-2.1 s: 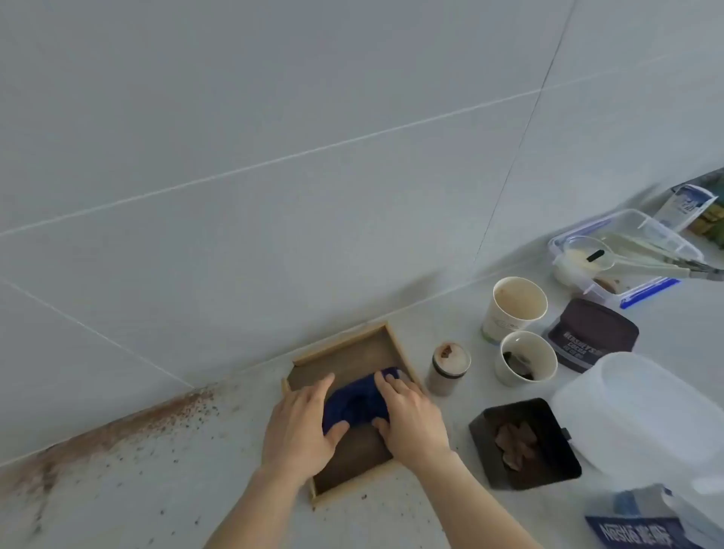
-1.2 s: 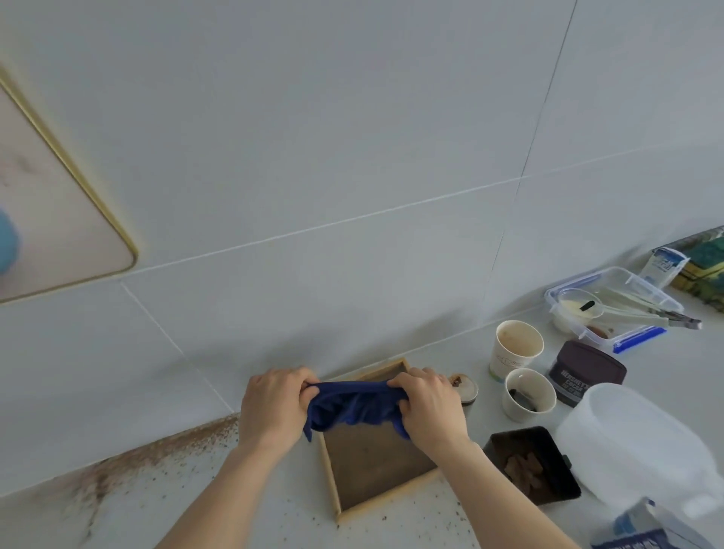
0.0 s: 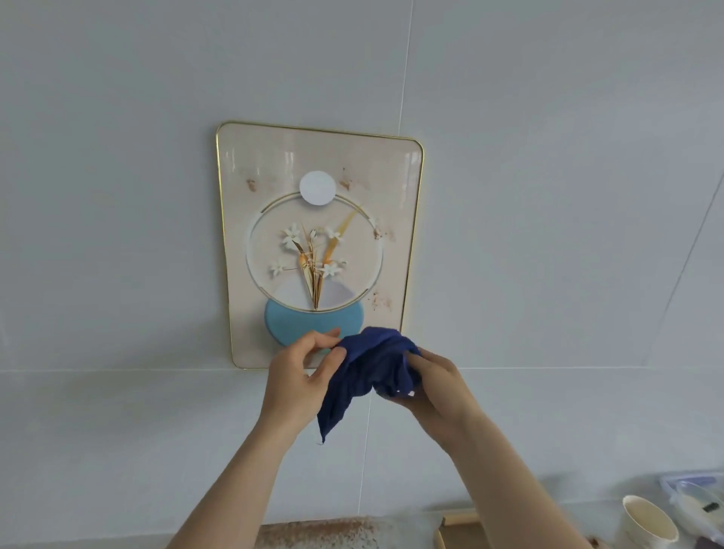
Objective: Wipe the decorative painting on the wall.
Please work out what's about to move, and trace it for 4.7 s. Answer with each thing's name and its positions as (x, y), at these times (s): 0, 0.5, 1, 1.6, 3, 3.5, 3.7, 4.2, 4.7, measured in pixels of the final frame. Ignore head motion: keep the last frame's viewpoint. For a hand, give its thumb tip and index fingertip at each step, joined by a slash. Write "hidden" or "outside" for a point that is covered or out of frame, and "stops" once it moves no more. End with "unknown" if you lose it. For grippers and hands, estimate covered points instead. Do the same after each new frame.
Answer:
dark blue cloth: (366, 362) (381, 358) (372, 291) (390, 282) (369, 255) (384, 237) (383, 257) (394, 364) (372, 210)
left hand: (339, 350)/(343, 345) (342, 329)/(347, 312) (341, 284)/(336, 247) (342, 284)/(334, 247) (338, 260)/(325, 217) (338, 260)/(325, 217) (337, 259)/(323, 216) (341, 261)/(326, 215) (330, 227)/(312, 186)
right hand: (398, 367)/(380, 362) (388, 340)/(396, 329) (351, 318)/(367, 283) (391, 294)/(388, 272) (368, 258)/(371, 232) (388, 226)/(391, 202) (391, 244)/(394, 225) (392, 343)/(379, 335) (385, 181)/(390, 158)

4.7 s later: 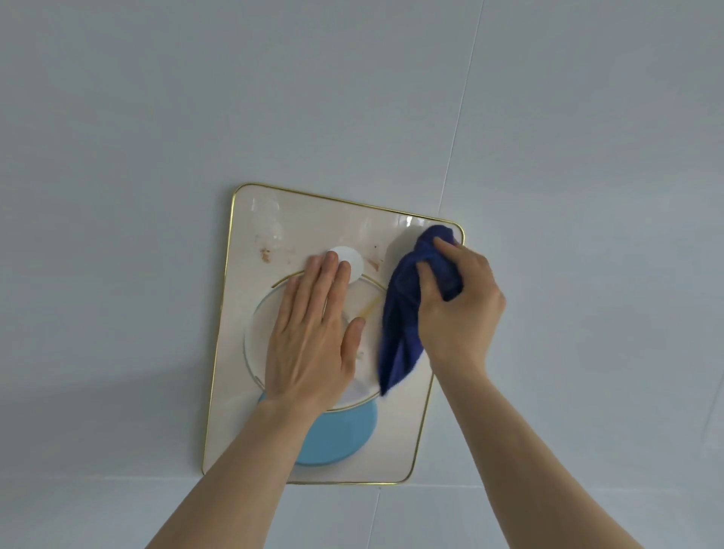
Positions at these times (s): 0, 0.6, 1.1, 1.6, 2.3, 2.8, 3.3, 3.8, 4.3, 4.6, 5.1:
dark blue cloth: (407, 300) (369, 255) (371, 264) (381, 330) (340, 324) (265, 267) (308, 247) (305, 247) (307, 294) (306, 358) outside
left hand: (353, 313)/(337, 263) (343, 315)/(334, 267) (342, 315)/(334, 267) (346, 317)/(334, 266) (261, 307)/(209, 230) (277, 313)/(221, 237) (275, 316)/(219, 237) (274, 316)/(218, 237) (275, 316)/(219, 238) (270, 324)/(220, 239) (270, 486)/(259, 415)
right hand: (426, 269)/(434, 243) (370, 268)/(368, 239) (380, 279)/(370, 252) (388, 342)/(379, 320) (350, 284)/(348, 250) (271, 270)/(261, 252) (315, 248)/(304, 221) (316, 256)/(300, 227) (321, 316)/(301, 282) (322, 382)/(301, 359) (330, 474)/(322, 467)

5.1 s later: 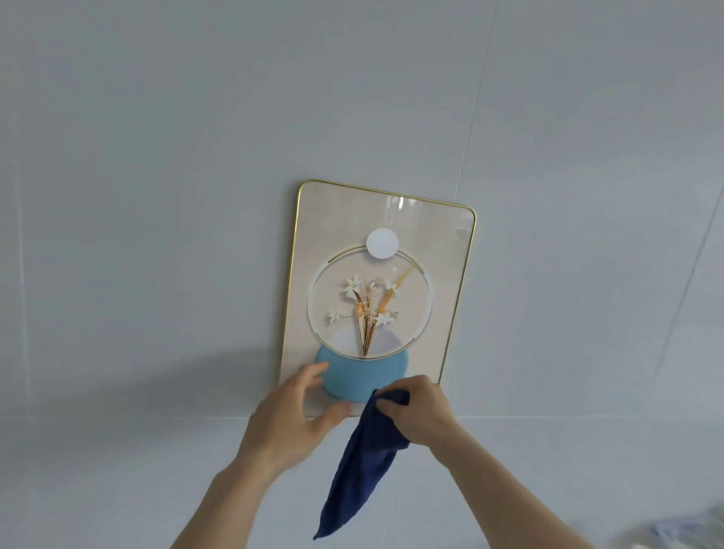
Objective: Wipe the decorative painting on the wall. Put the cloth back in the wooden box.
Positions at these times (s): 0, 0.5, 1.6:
dark blue cloth: (364, 458) (476, 485) outside
left hand: (349, 403)/(328, 359) (440, 475)/(437, 465) outside
right hand: (383, 400)/(375, 397) (499, 463)/(499, 470) outside

